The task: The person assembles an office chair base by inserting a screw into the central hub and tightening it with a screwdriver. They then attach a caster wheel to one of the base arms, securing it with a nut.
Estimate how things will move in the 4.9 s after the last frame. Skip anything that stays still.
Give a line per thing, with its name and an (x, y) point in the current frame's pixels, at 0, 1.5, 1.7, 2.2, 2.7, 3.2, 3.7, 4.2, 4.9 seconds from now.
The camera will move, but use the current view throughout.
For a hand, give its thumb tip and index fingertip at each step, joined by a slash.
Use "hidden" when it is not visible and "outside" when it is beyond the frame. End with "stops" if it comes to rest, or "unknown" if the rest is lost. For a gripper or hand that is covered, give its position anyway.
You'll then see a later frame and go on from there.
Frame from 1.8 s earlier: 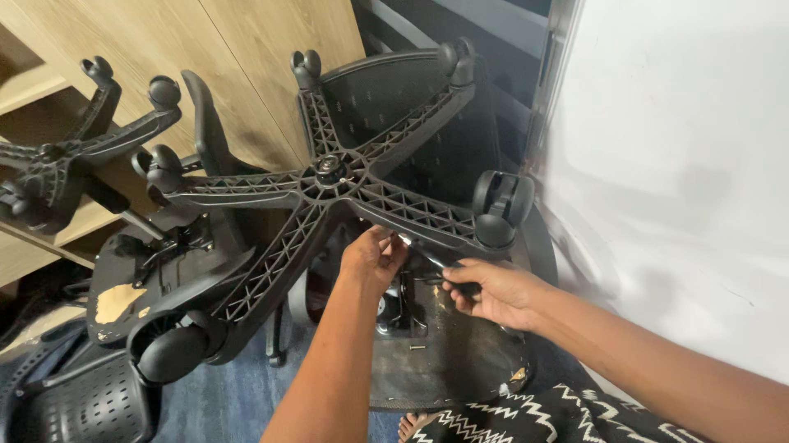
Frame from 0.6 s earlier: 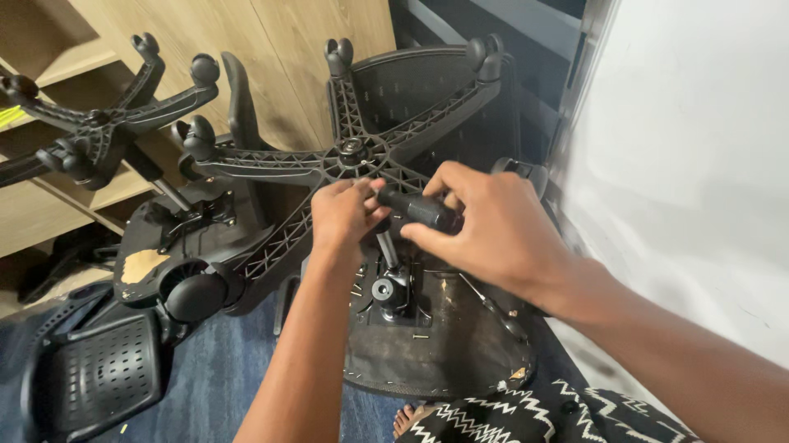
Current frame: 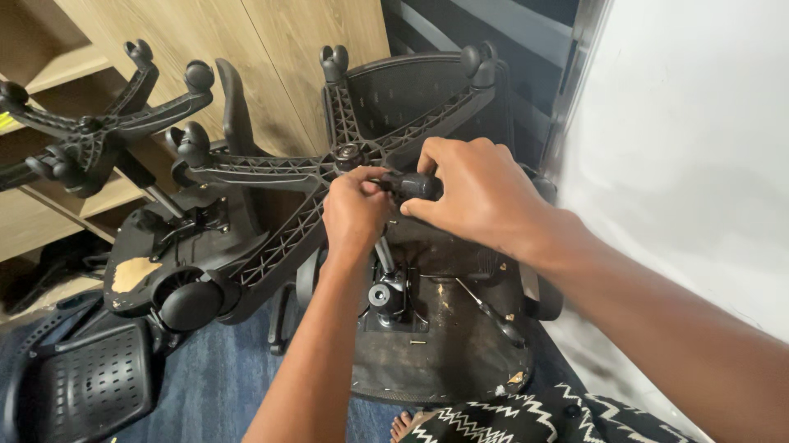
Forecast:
black-handled screwdriver: (412, 186) (415, 172) (406, 169) (398, 180) (402, 171) (410, 167) (407, 173) (407, 173) (399, 175)
left hand: (381, 201)/(382, 178) (420, 188)/(392, 143) (418, 193)/(405, 155) (446, 225)/(376, 111) (445, 217)/(391, 126) (424, 189)/(398, 147) (431, 201)/(399, 148) (427, 200)/(398, 144) (414, 197)/(392, 159)
right hand: (410, 209)/(432, 181) (420, 188)/(445, 170) (398, 170)/(438, 188) (391, 171)/(430, 191) (395, 160)/(432, 181) (413, 160)/(450, 179) (411, 156)/(444, 186) (408, 176)/(444, 186) (407, 172)/(435, 193)

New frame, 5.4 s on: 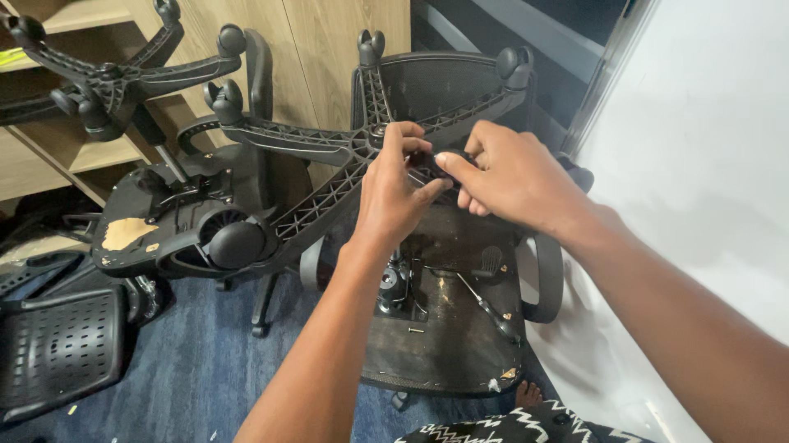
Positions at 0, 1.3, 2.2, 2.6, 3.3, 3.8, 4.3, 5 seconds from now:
black-handled screwdriver: (430, 162) (401, 157) (422, 141) (416, 137) (421, 132) (419, 134) (419, 130) (417, 125)
left hand: (443, 186)/(417, 136) (423, 177)/(405, 139) (424, 161)/(411, 126) (425, 155)/(412, 123) (423, 153)/(417, 123) (414, 157)/(411, 127) (420, 151)/(404, 116) (423, 154)/(404, 123)
right hand: (440, 158)/(467, 169) (410, 161)/(445, 165) (423, 151)/(425, 134) (417, 167)/(405, 127) (424, 149)/(417, 124) (424, 154)/(401, 121) (423, 150)/(405, 118) (411, 132)/(423, 118)

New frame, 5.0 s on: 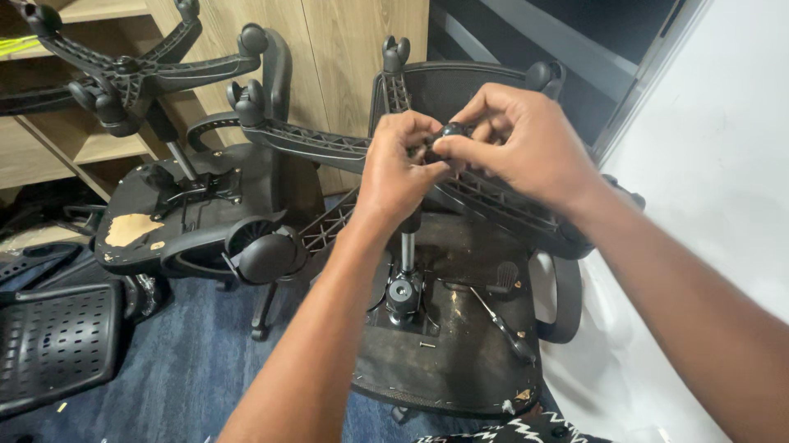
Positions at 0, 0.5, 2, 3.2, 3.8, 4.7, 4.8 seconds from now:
left hand: (450, 167)/(433, 135) (453, 166)/(436, 137) (452, 173)/(446, 134) (441, 154)/(434, 128) (442, 153)/(435, 134) (442, 152)/(427, 127) (440, 159)/(428, 137)
right hand: (444, 145)/(456, 131) (457, 154)/(451, 133) (452, 147)/(451, 120) (438, 141)/(452, 111) (445, 143)/(452, 100) (435, 146)/(435, 115) (428, 149)/(443, 120)

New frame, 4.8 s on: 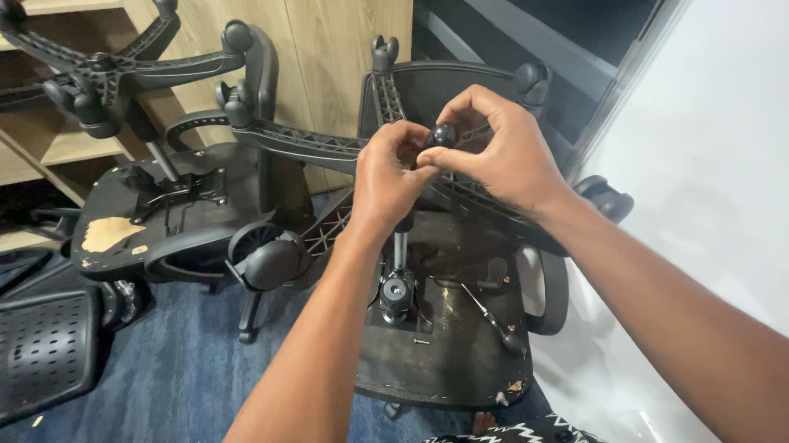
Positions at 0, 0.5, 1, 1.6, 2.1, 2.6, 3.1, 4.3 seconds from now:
black-handled screwdriver: (440, 138) (425, 125) (409, 126) (439, 120) (461, 151) (446, 144) (457, 149) (443, 138)
left hand: (438, 166)/(425, 144) (433, 162)/(413, 124) (419, 156)/(405, 128) (445, 158)/(426, 128) (454, 174)/(439, 143) (445, 165)/(422, 138) (447, 168)/(434, 137) (442, 168)/(426, 137)
right hand: (430, 158)/(444, 129) (430, 137)/(421, 115) (425, 136)/(405, 101) (446, 127)/(437, 101) (473, 168)/(434, 143) (470, 156)/(436, 121) (473, 167)/(452, 115) (451, 153)/(439, 124)

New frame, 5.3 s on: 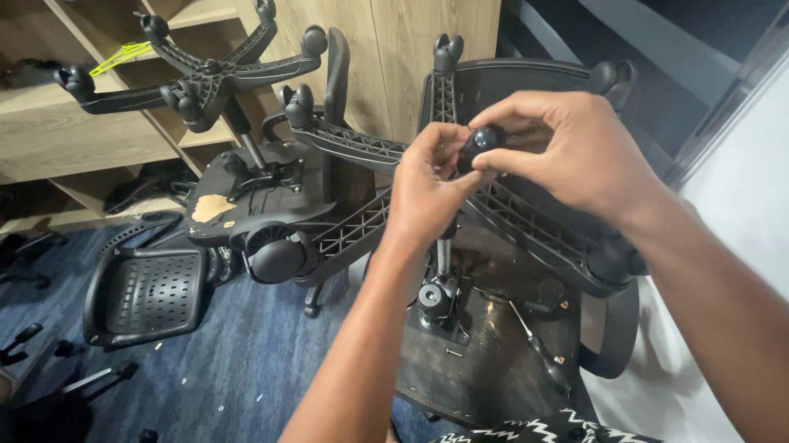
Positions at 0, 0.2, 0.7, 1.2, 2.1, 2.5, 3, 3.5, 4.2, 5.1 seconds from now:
black-handled screwdriver: (481, 143) (481, 145) (479, 152) (477, 152) (490, 150) (489, 154) (490, 149) (491, 157) (485, 152) (474, 149)
left hand: (494, 170)/(472, 136) (489, 169)/(471, 138) (477, 175)/(459, 143) (485, 174)/(464, 145) (492, 181)/(474, 147) (484, 175)/(467, 129) (480, 175)/(469, 136) (482, 177)/(470, 137) (490, 172)/(478, 131) (482, 172)/(463, 135)
right hand: (485, 161)/(474, 131) (480, 167)/(487, 123) (483, 178)/(478, 145) (488, 173)/(495, 135) (496, 172)/(479, 139) (499, 176)/(466, 135) (488, 180)/(463, 127) (488, 189)/(461, 136) (498, 177)/(469, 144) (488, 181)/(459, 130)

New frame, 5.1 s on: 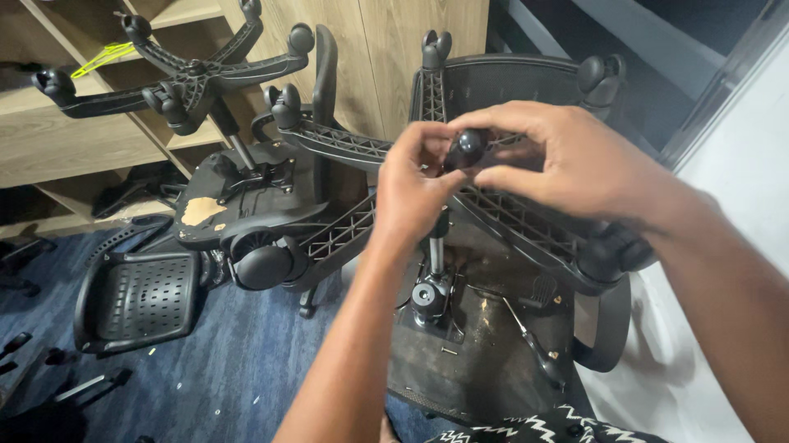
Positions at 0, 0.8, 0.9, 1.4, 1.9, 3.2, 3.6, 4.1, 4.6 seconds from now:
black-handled screwdriver: (465, 149) (486, 139) (483, 143) (484, 149) (479, 151) (484, 150) (488, 144) (488, 149) (499, 150)
left hand: (474, 171)/(454, 135) (491, 168)/(468, 124) (489, 175)/(469, 137) (480, 179)/(469, 144) (479, 175)/(467, 139) (479, 175)/(468, 142) (484, 173)/(468, 148) (496, 181)/(481, 137) (499, 181)/(491, 138)
right hand: (478, 182)/(448, 130) (492, 159)/(479, 127) (484, 155)/(489, 123) (485, 168)/(484, 136) (486, 171)/(467, 134) (483, 170)/(494, 136) (493, 167)/(510, 139) (503, 173)/(502, 134) (508, 165)/(501, 129)

